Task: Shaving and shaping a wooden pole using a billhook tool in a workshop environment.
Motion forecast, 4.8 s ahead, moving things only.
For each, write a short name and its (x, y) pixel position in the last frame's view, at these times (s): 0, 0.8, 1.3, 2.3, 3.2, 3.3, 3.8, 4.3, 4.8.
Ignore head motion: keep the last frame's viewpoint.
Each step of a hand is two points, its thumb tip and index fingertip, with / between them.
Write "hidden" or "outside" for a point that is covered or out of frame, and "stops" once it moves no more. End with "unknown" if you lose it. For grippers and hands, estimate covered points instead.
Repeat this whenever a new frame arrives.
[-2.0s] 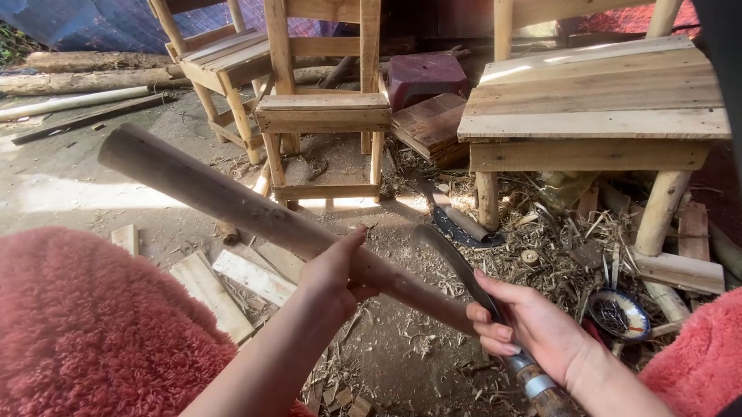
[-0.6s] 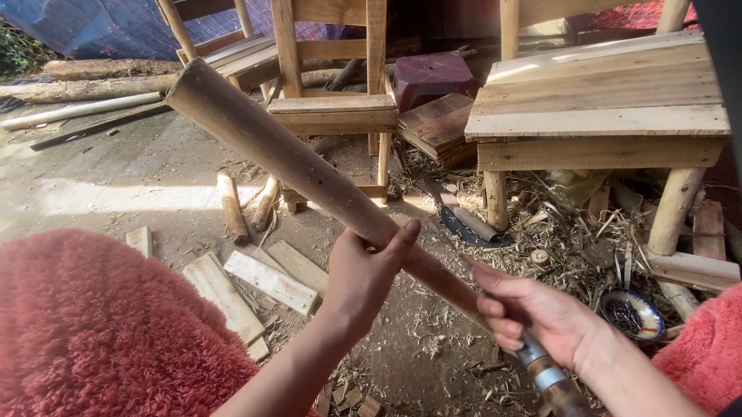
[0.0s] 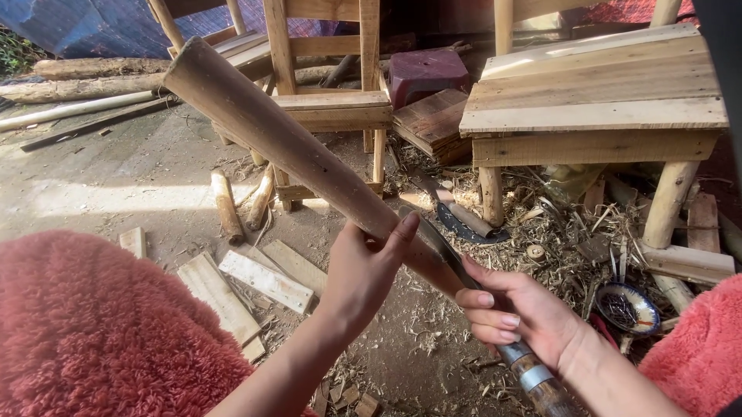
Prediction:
peeled wooden pole: (362, 207) (356, 197) (354, 197) (359, 200) (352, 183) (351, 182) (354, 182) (355, 180) (327, 177)
curved billhook with banded wooden handle: (487, 310) (497, 319) (499, 314) (513, 308) (489, 324) (487, 321) (481, 316) (492, 307) (475, 310)
left hand: (416, 223)/(401, 234) (426, 231)/(402, 228) (422, 227)/(402, 237) (424, 231)/(401, 232) (400, 196)/(389, 218) (401, 199)/(370, 198) (414, 198)/(353, 186) (416, 210)/(383, 192) (380, 184)/(356, 204)
right hand: (471, 262)/(432, 264) (475, 263)/(434, 260) (477, 277)/(447, 261) (496, 261)/(464, 235) (467, 273)/(445, 268) (467, 271)/(447, 268) (459, 272)/(435, 266) (476, 269)/(456, 259) (455, 263)/(426, 265)

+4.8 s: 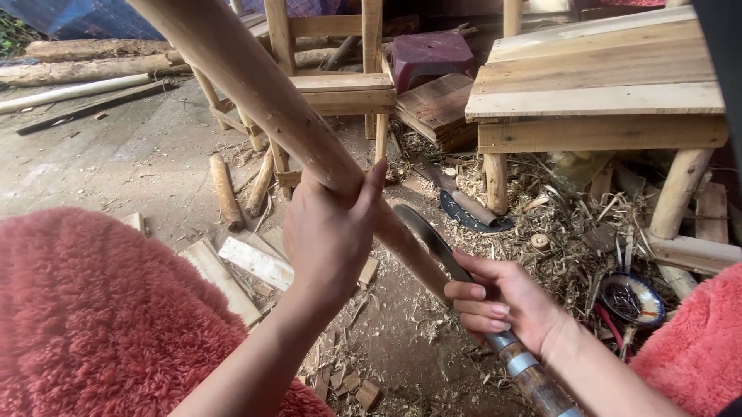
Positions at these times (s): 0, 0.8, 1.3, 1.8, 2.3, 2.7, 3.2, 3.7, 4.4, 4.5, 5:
peeled wooden pole: (328, 162) (302, 169) (313, 166) (313, 168) (322, 166) (313, 165) (327, 162) (339, 163) (341, 155) (343, 153) (335, 153)
curved billhook with banded wooden handle: (478, 300) (461, 286) (451, 275) (449, 275) (454, 277) (476, 274) (460, 277) (462, 277) (474, 291) stops
left hand: (382, 170)/(358, 191) (361, 195)/(338, 190) (377, 197)/(341, 193) (379, 192)/(340, 192) (377, 183)/(353, 190) (372, 179)/(342, 184) (390, 185)/(352, 179) (399, 181)/(362, 178) (395, 174)/(367, 175) (394, 177)/(367, 175) (389, 178)/(363, 170)
right hand: (458, 253)/(428, 255) (442, 243)/(413, 232) (431, 214)/(442, 245) (428, 219)/(438, 249) (425, 238)/(406, 221) (456, 217)/(442, 239) (434, 217)/(442, 249) (437, 233)/(413, 226) (454, 234)/(469, 261) (455, 231)/(470, 259) (449, 241)/(461, 262)

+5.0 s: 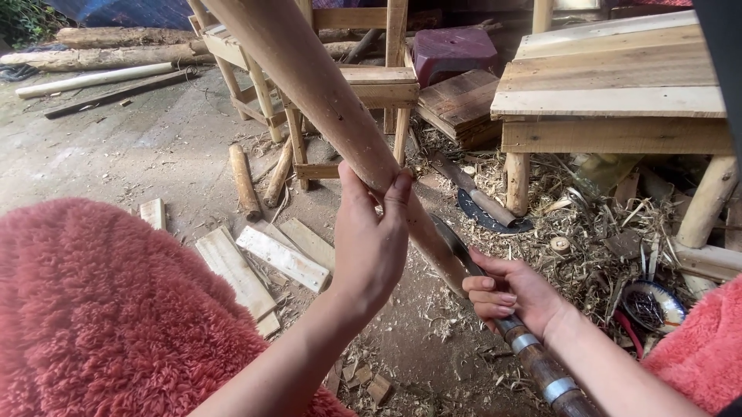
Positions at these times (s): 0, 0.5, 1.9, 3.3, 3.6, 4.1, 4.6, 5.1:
peeled wooden pole: (358, 145) (357, 145) (371, 145) (322, 176) (311, 174) (309, 174) (312, 177) (318, 178)
curved billhook with banded wooden handle: (489, 292) (493, 295) (490, 275) (542, 321) (526, 324) (534, 333) (527, 330) (525, 327)
left hand: (413, 172)/(385, 164) (411, 179)/(385, 166) (437, 177)/(393, 173) (374, 175)/(351, 169) (333, 123)/(320, 143) (328, 127)/(315, 145) (334, 136)/(324, 152) (337, 140)/(329, 154)
right hand: (469, 239)/(480, 261) (462, 258)/(463, 247) (476, 208)/(472, 237) (533, 299)/(519, 313) (520, 303)/(512, 311) (528, 310)/(523, 329) (523, 311)/(511, 315) (524, 310)/(504, 310)

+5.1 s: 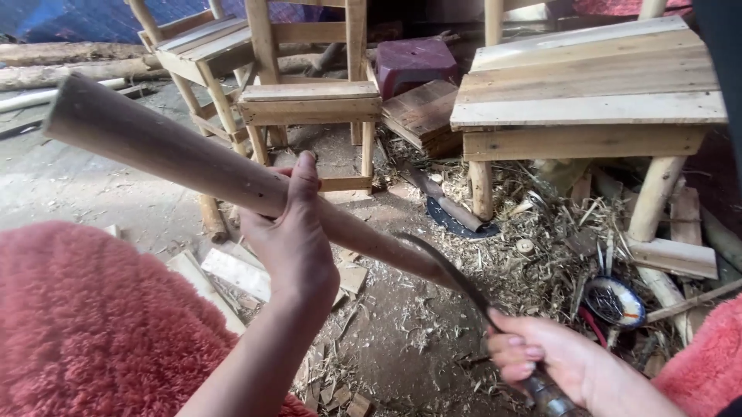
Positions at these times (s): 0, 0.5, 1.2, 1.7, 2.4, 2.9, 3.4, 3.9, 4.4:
peeled wooden pole: (289, 202) (292, 196) (284, 199) (297, 207) (298, 203) (255, 188) (271, 196) (276, 197) (280, 195)
curved billhook with banded wooden handle: (500, 331) (484, 327) (490, 325) (519, 339) (519, 340) (516, 327) (498, 324) (491, 324) (475, 319)
left hand: (306, 163)/(299, 177) (321, 165)/(312, 172) (314, 161)/(298, 177) (325, 176)/(307, 183) (337, 178)/(314, 188) (251, 129)/(240, 137) (289, 152)/(283, 171) (305, 159)/(294, 181) (316, 169)/(299, 180)
right hand: (498, 315)/(480, 316) (477, 304)/(475, 323) (487, 309)/(488, 325) (518, 326)/(514, 339) (516, 326)/(515, 340) (513, 312)/(513, 323) (492, 315)/(488, 322) (489, 313)/(475, 313) (471, 308)/(478, 317)

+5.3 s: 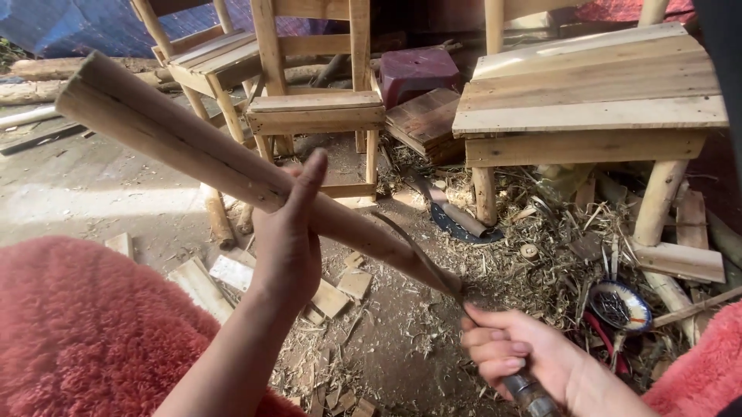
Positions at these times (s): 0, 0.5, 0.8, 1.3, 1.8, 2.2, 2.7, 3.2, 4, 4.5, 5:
peeled wooden pole: (292, 199) (276, 205) (286, 204) (290, 209) (291, 213) (287, 216) (290, 219) (285, 219) (265, 236) (265, 229) (273, 231)
curved billhook with banded wooden handle: (480, 327) (481, 335) (504, 337) (490, 326) (507, 329) (498, 326) (484, 322) (495, 328) (487, 328) (497, 326) (477, 323)
left hand: (320, 165)/(314, 178) (294, 169)/(282, 180) (308, 164)/(307, 173) (331, 188)/(314, 199) (330, 189)/(316, 199) (325, 194)/(309, 201) (322, 189)/(306, 199) (316, 190)/(300, 202) (289, 194)/(272, 202) (282, 192)/(265, 201) (287, 194)/(274, 207)
right hand: (474, 314)/(478, 322) (480, 325)/(489, 336) (502, 330)/(510, 340) (487, 318)/(475, 317) (504, 324)/(517, 335) (494, 321)/(495, 326) (476, 310)/(466, 312) (490, 321)/(490, 326) (478, 316)/(485, 327) (493, 321)/(499, 331) (471, 316)/(468, 319)

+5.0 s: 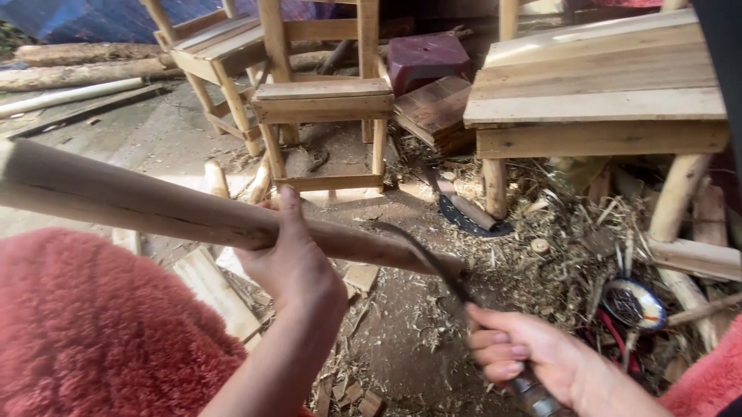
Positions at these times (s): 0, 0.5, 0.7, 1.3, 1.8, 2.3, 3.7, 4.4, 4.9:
peeled wooden pole: (271, 231) (279, 219) (287, 216) (303, 211) (301, 215) (292, 217) (277, 234) (254, 241) (269, 234)
curved billhook with banded wooden handle: (482, 322) (497, 323) (503, 323) (510, 329) (506, 327) (508, 330) (488, 318) (469, 315) (471, 308)
left hand: (284, 192)/(272, 205) (314, 195)/(281, 192) (321, 182)/(301, 191) (354, 199)/(331, 198) (349, 199)/(323, 200) (336, 199)/(315, 200) (312, 209)/(303, 211) (300, 212)/(292, 214) (301, 207)/(284, 214)
right hand: (477, 314)/(473, 317) (494, 318)/(492, 322) (501, 316)/(482, 315) (505, 323)/(524, 336) (502, 321)/(512, 333) (503, 325)/(516, 336) (482, 303)/(462, 277) (468, 304)/(457, 278) (461, 291)/(439, 266)

